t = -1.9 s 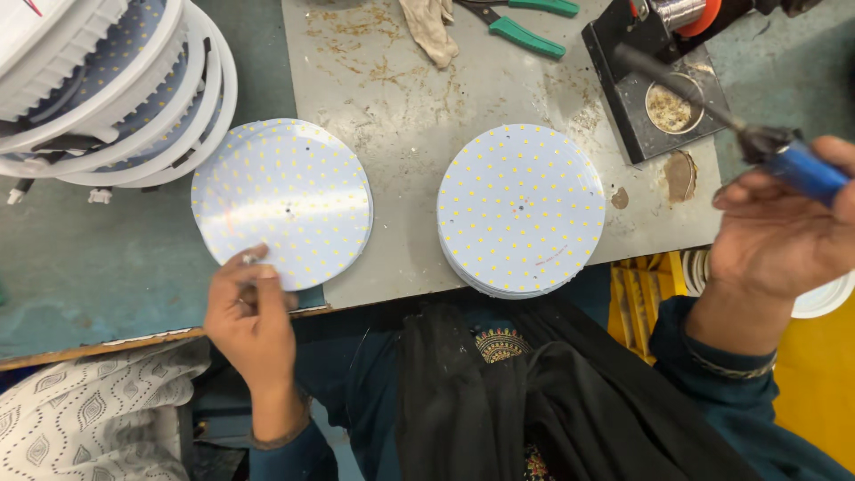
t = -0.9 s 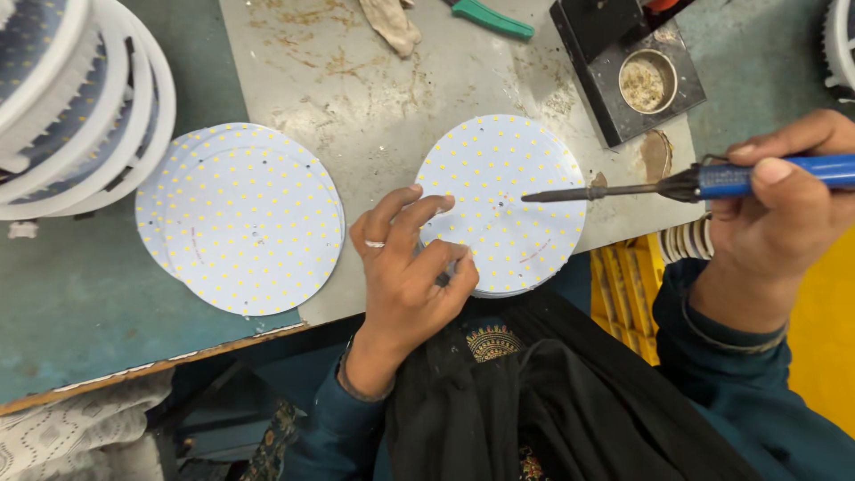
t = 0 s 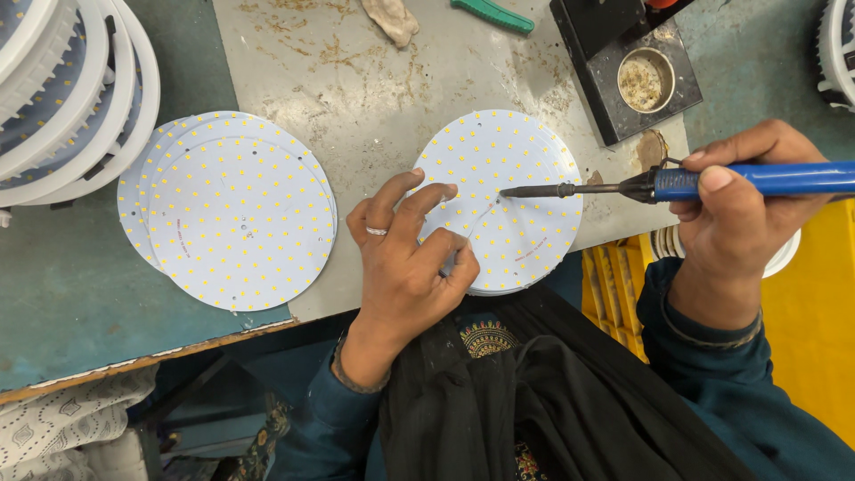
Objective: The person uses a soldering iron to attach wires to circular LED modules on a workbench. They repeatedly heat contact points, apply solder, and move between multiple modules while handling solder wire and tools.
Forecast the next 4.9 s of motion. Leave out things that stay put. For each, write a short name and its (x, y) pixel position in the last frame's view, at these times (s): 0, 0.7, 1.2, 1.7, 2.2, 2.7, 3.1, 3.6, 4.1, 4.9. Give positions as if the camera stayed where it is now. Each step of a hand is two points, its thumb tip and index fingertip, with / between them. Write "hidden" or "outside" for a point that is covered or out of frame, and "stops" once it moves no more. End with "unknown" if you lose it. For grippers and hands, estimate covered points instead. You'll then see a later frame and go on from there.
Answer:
blue soldering iron: (657, 186) (674, 184) (642, 187) (682, 174) (702, 167) (675, 180) (658, 187) (649, 187) (664, 195) (633, 204)
round white LED board: (498, 199) (498, 199) (498, 199) (494, 206) (230, 225) (220, 231) stops
left hand: (464, 245)/(454, 255) (453, 254)/(442, 262) (460, 246)/(448, 255) (436, 270)/(427, 267) (182, 301)/(172, 305) (466, 230)/(466, 219) (458, 235)/(453, 233) (472, 230)/(465, 230) (463, 240)/(457, 238) (471, 225)/(464, 221)
right hand: (719, 166)/(707, 175) (751, 160)/(734, 166) (707, 168)/(695, 170) (765, 153)/(747, 167) (783, 153)/(761, 164) (751, 164)/(732, 173) (725, 169)/(709, 175) (713, 169)/(696, 176) (737, 176)/(720, 182) (688, 189)/(677, 192)

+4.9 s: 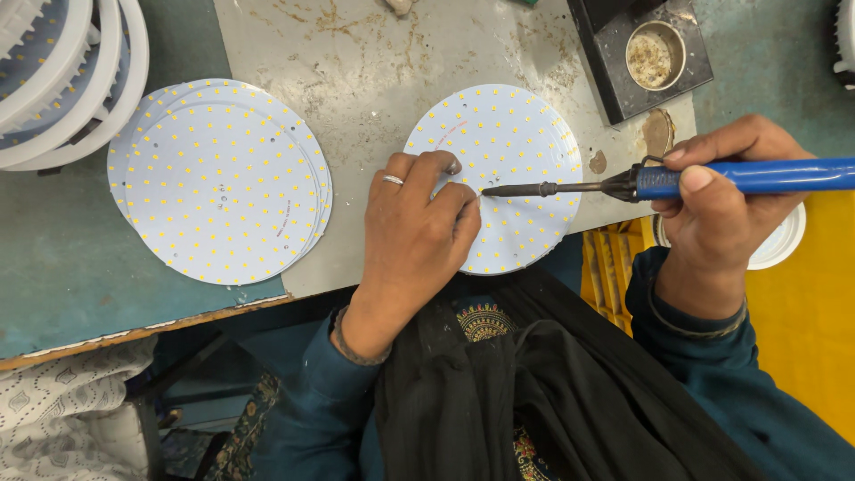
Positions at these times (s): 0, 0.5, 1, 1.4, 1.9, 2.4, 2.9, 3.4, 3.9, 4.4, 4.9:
blue soldering iron: (641, 183) (709, 161) (720, 146) (730, 139) (602, 163) (558, 174) (695, 128) (685, 216) (699, 200) (656, 181) (694, 174)
round white LED board: (492, 179) (468, 199) (475, 182) (367, 209) (245, 194) stops
left hand: (474, 202)/(466, 198) (394, 270)/(390, 268) (406, 250)/(405, 245) (260, 266)/(263, 265) (394, 257)/(382, 247) (495, 240)/(488, 234) (508, 232)/(511, 212) (496, 234)/(500, 213) (487, 225)/(490, 213) (474, 227)/(477, 215) (478, 220)/(481, 207)
right hand: (699, 166)/(687, 171) (793, 151)/(769, 158) (808, 142)/(781, 147) (815, 140)/(786, 142) (619, 236)/(614, 192) (537, 231)/(565, 213) (723, 209)/(728, 140) (720, 210)/(733, 213) (776, 191)/(740, 197) (720, 166)/(686, 173) (770, 159)/(739, 163)

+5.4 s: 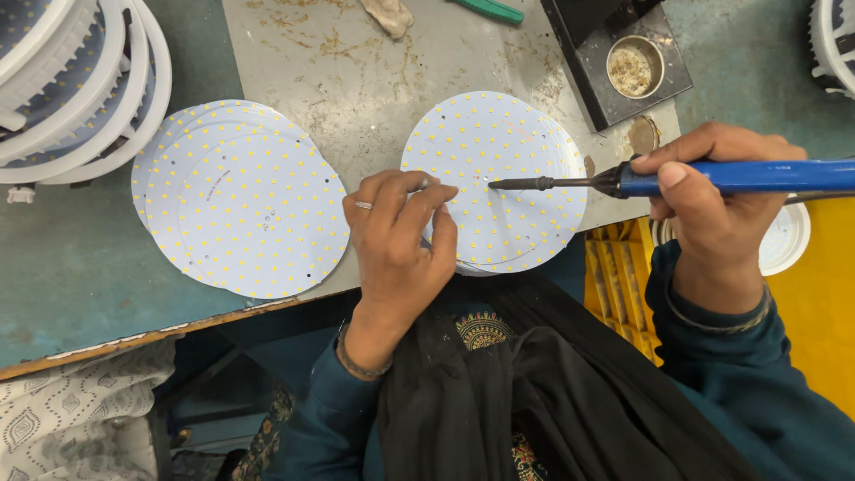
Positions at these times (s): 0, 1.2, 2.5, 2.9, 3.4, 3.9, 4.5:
blue soldering iron: (635, 180) (792, 147) (604, 111) (658, 110) (652, 162) (623, 156) (621, 143)
thin solder wire: hidden hidden (521, 188) (477, 160) (472, 166) (467, 164) hidden
left hand: (441, 209)/(450, 192) (551, 159)/(540, 162) (510, 196)/(503, 190) (457, 176)/(452, 168) (458, 178)/(453, 176) (456, 173)/(446, 177) (450, 170)/(446, 170)
right hand: (665, 157)/(651, 159) (854, 210)/(818, 207) (533, 200)/(601, 159) (696, 183)/(688, 107) (709, 147)/(686, 151) (655, 139)/(640, 135) (656, 122)/(635, 121)

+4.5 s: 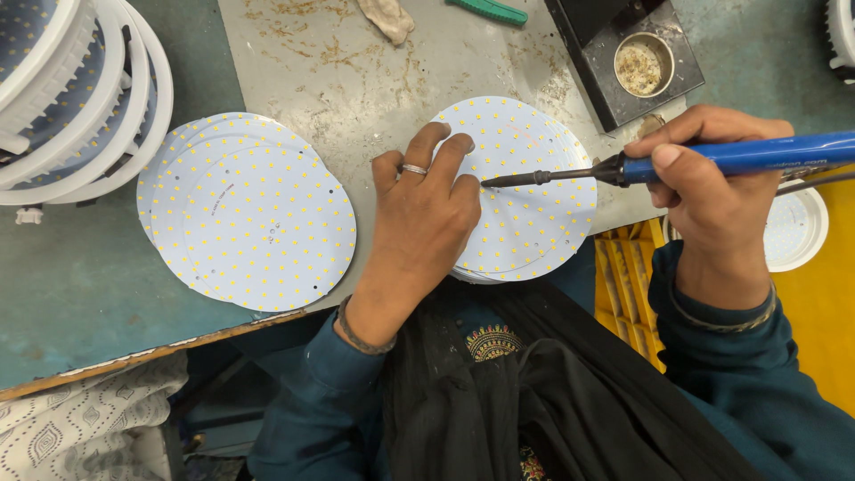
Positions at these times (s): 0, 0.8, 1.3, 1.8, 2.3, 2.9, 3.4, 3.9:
blue soldering iron: (631, 168) (631, 178) (629, 174) (620, 192) (631, 162) (649, 154) (654, 159) (645, 172)
left hand: (461, 194)/(457, 195) (467, 199)/(466, 187) (448, 195)/(443, 187) (446, 196)/(441, 187) (443, 195)/(438, 186) (442, 195)/(438, 186) (441, 195)/(436, 186) (436, 188)/(428, 174)
right hand: (665, 149)/(644, 146) (671, 164)/(650, 157) (667, 162)/(646, 155) (636, 181)/(626, 166) (669, 141)/(647, 143) (697, 127)/(679, 136) (703, 136)/(679, 146) (681, 155)/(664, 152)

